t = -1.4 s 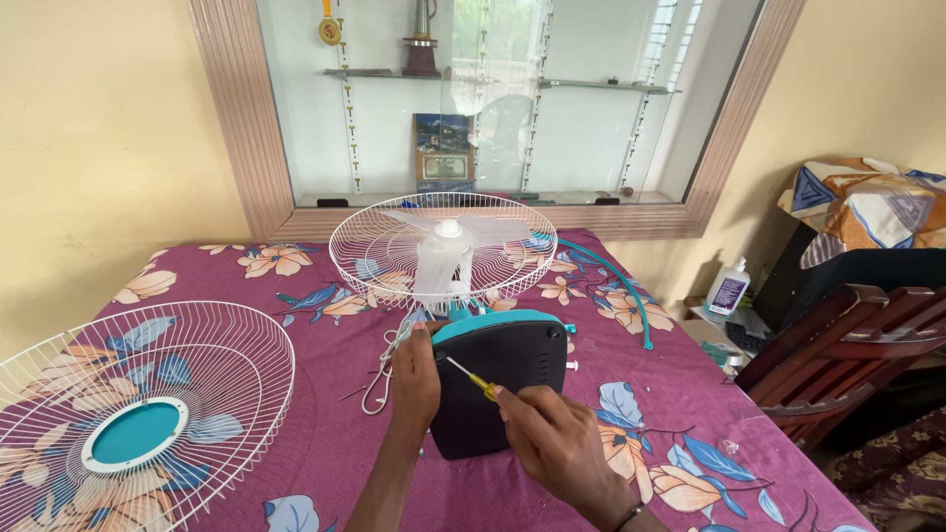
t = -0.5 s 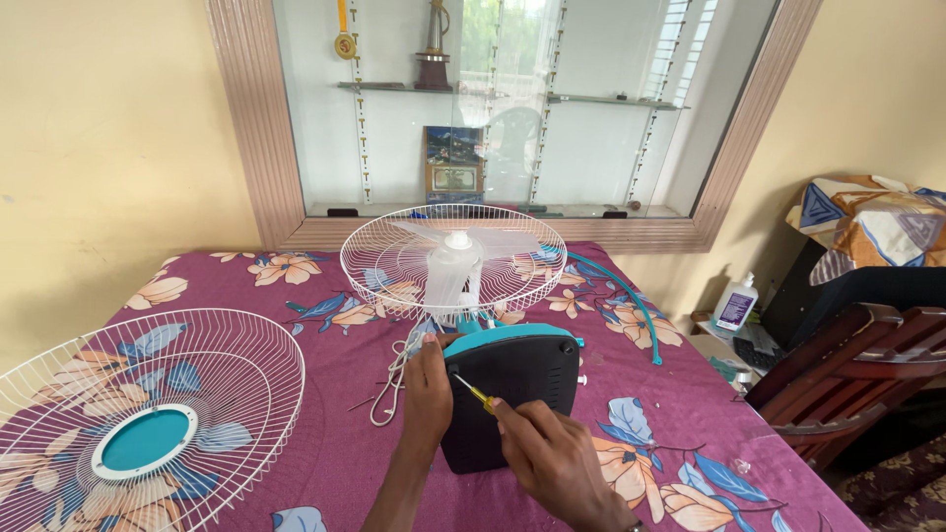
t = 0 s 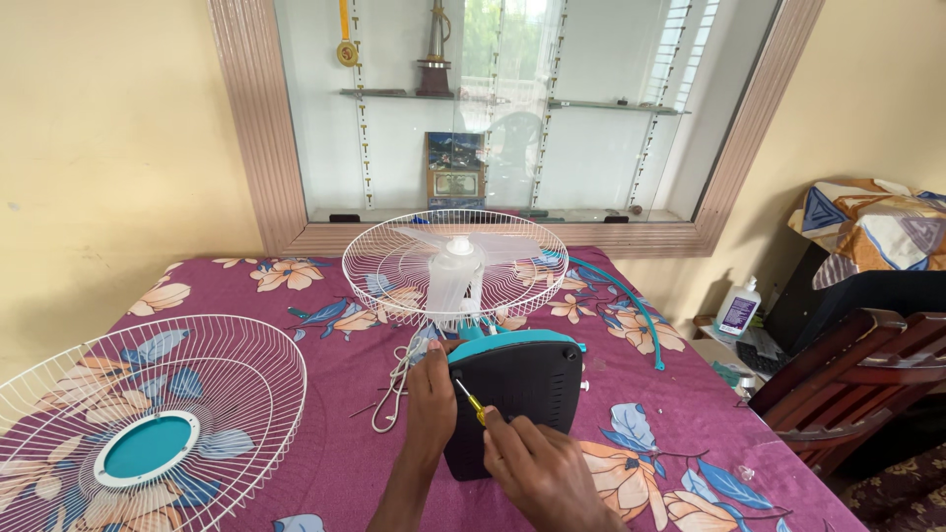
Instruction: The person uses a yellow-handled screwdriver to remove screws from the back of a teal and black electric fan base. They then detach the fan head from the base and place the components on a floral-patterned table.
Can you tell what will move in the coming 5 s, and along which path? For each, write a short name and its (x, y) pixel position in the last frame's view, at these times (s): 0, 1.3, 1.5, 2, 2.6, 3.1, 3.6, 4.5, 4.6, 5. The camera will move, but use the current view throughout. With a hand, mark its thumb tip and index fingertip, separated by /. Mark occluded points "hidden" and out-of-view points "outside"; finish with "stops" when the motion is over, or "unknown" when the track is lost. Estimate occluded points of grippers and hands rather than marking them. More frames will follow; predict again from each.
right hand: (490, 440)/(494, 427) (502, 444)/(506, 418) (500, 439)/(502, 413) (495, 444)/(492, 419) (497, 433)/(495, 404) (489, 417)/(499, 410) (505, 405)/(499, 405) (525, 437)/(499, 409) (522, 437)/(499, 410) (510, 427)/(500, 402)

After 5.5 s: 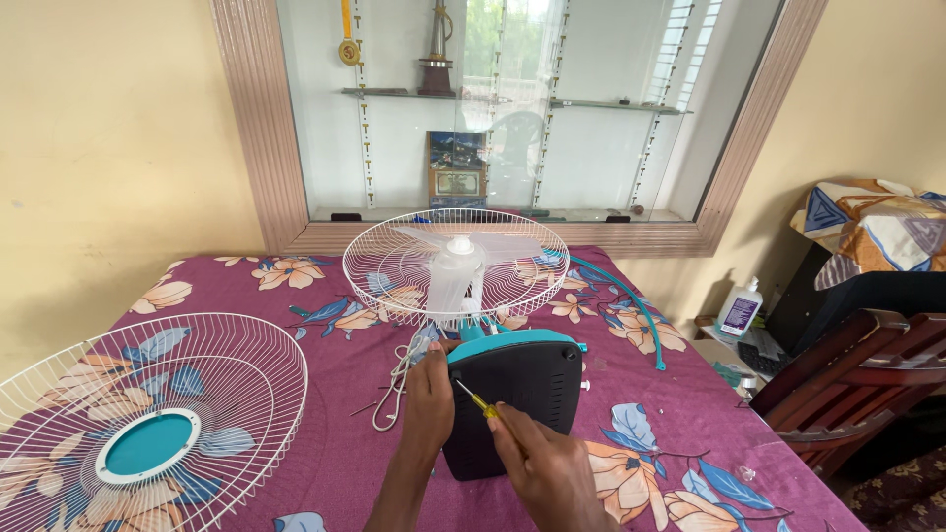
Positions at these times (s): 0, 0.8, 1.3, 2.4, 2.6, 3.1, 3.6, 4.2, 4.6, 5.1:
yellow-handled screwdriver: (488, 409) (493, 412) (489, 408) (537, 424) (558, 420) (594, 433) (640, 420) (611, 433) (606, 437) (601, 430)
left hand: (432, 345)/(468, 350) (433, 345)/(470, 352) (433, 346)/(469, 354) (433, 370)/(445, 340) (435, 388)/(444, 358) (539, 446)/(538, 430) (608, 448)/(603, 415) (610, 463)/(603, 433) (599, 460)/(592, 425) (595, 450)/(592, 431)
right hand: (495, 424)/(502, 408) (503, 432)/(507, 414) (498, 428)/(500, 409) (560, 423)/(547, 435) (576, 427)/(557, 423) (607, 439)/(596, 432) (651, 434)/(643, 421) (608, 442)/(612, 448) (608, 438)/(616, 429) (597, 439)/(602, 441)

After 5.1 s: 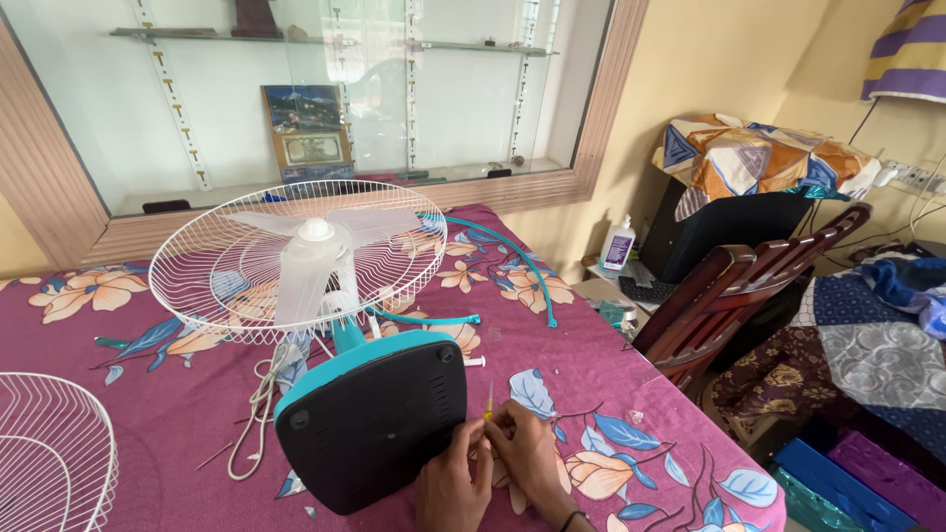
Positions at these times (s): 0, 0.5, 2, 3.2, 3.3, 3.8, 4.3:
teal and black table fan: (344, 341) (344, 341) (344, 341) (344, 341) (344, 341) (310, 351) (274, 356)
yellow-handled screwdriver: (489, 417) (484, 417) hidden (469, 468) stops
left hand: (485, 440)/(481, 419) (488, 443)/(482, 421) (522, 406)/(508, 377) (493, 451)/(494, 429) (441, 443)/(435, 430) (255, 451)/(243, 439) (125, 452)/(152, 441)
right hand: (488, 423)/(494, 422) (508, 420)/(510, 415) (557, 376)/(558, 373) (529, 386)/(524, 384) (511, 390)/(503, 390) (442, 428)/(430, 431) (456, 425)/(447, 425)

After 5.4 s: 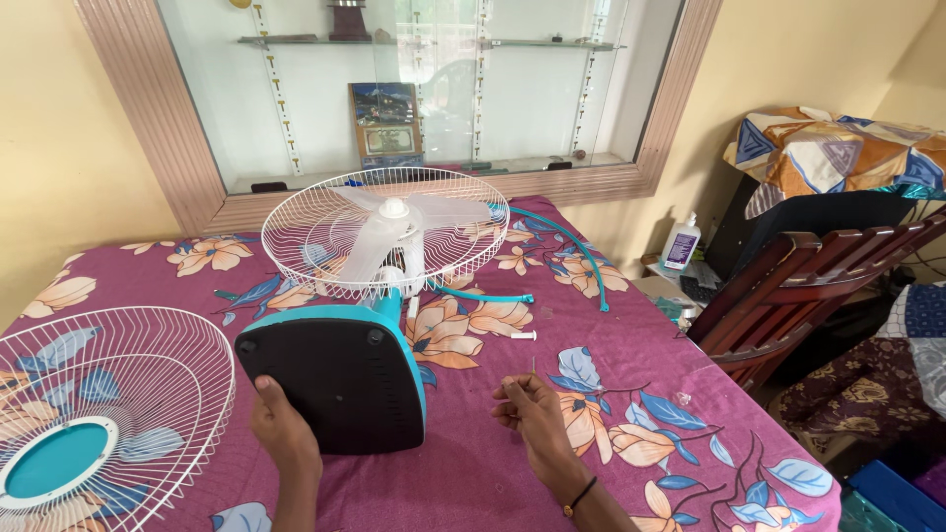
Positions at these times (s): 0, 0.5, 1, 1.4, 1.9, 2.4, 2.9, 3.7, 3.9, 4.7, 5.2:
teal and black table fan: (365, 309) (370, 312) (397, 305) (401, 303) (413, 303) (418, 304) (424, 305) (426, 300) (427, 296) (406, 286) (318, 266)
left hand: (261, 378)/(288, 410) (274, 385)/(298, 417) (337, 383)/(349, 376) (347, 385)/(366, 370) (373, 389)/(394, 382) (416, 390)/(398, 375) (421, 391)/(408, 378) (431, 418)/(420, 398) (432, 408)/(426, 392) (394, 377)/(407, 372) (271, 347)/(309, 338)
right hand: (510, 380)/(503, 388) (501, 393)/(494, 387) (491, 393)/(481, 389) (496, 389)/(485, 384) (514, 382)/(504, 373) (522, 380)/(517, 373) (521, 381)/(530, 370) (494, 399)/(491, 386) (493, 400)/(490, 389) (472, 411)/(470, 406) (507, 373)/(506, 372)

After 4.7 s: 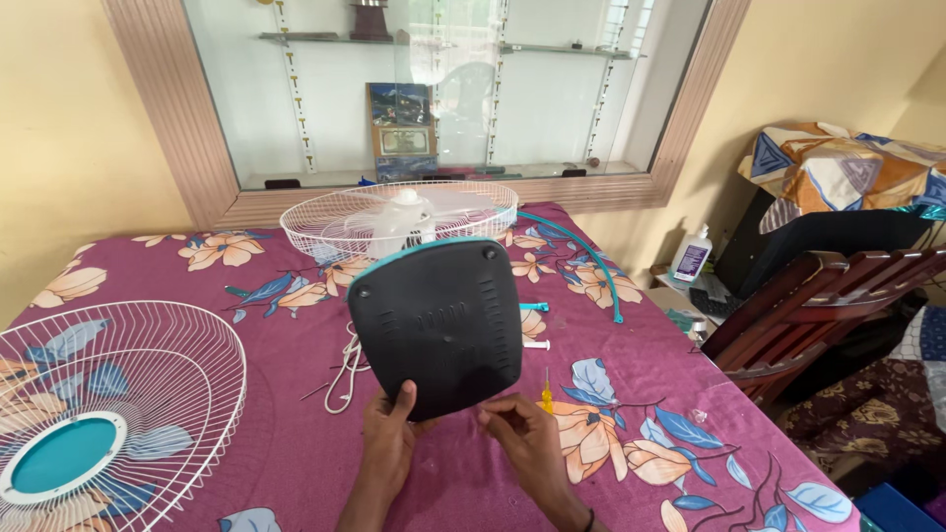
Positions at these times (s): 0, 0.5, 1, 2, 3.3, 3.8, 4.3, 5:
teal and black table fan: (421, 288) (334, 264) (343, 265) (375, 277) (393, 274) stops
small metal screw: hidden hidden hidden hidden (452, 386) (453, 383) (431, 399) (432, 400)
left hand: (407, 380)/(419, 375) (286, 345)/(322, 337) (315, 355)/(341, 344) (386, 363)/(390, 355) (411, 363)/(424, 358) (404, 362)/(426, 357) (403, 365)/(426, 360) (407, 367)/(430, 364)
right hand: (485, 418)/(482, 413) (520, 380)/(519, 380) (506, 383)/(505, 384) (497, 407)/(496, 403) (456, 391)/(455, 385) (461, 387)/(459, 381) (439, 406)/(438, 398) (444, 402)/(440, 392)

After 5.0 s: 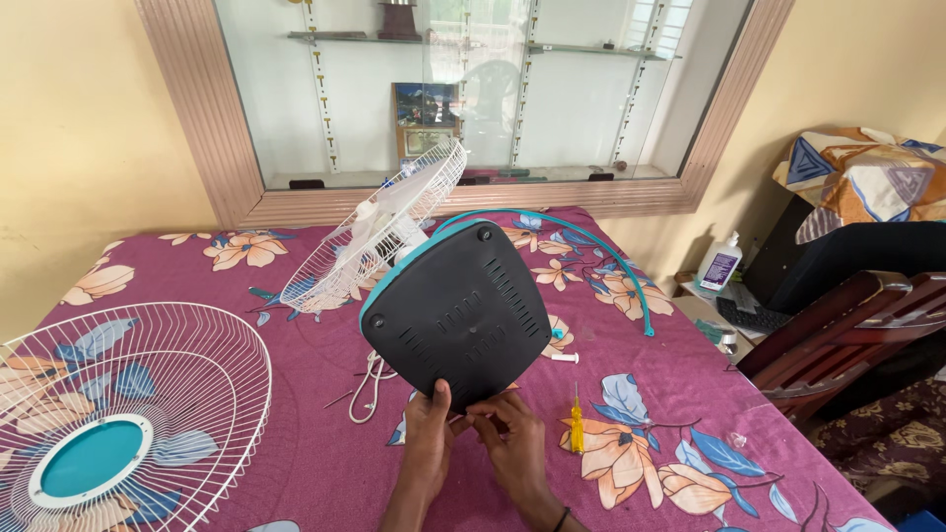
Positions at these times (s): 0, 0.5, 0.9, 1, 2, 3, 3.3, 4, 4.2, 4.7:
right hand: (474, 418)/(470, 407) (479, 415)/(476, 406) (470, 420)/(476, 411) (471, 418)/(477, 411) (479, 421)/(473, 410) (479, 425)/(472, 412) (475, 421)/(470, 412) (471, 416)/(478, 410) (479, 420)/(483, 411) (505, 418)/(507, 410)

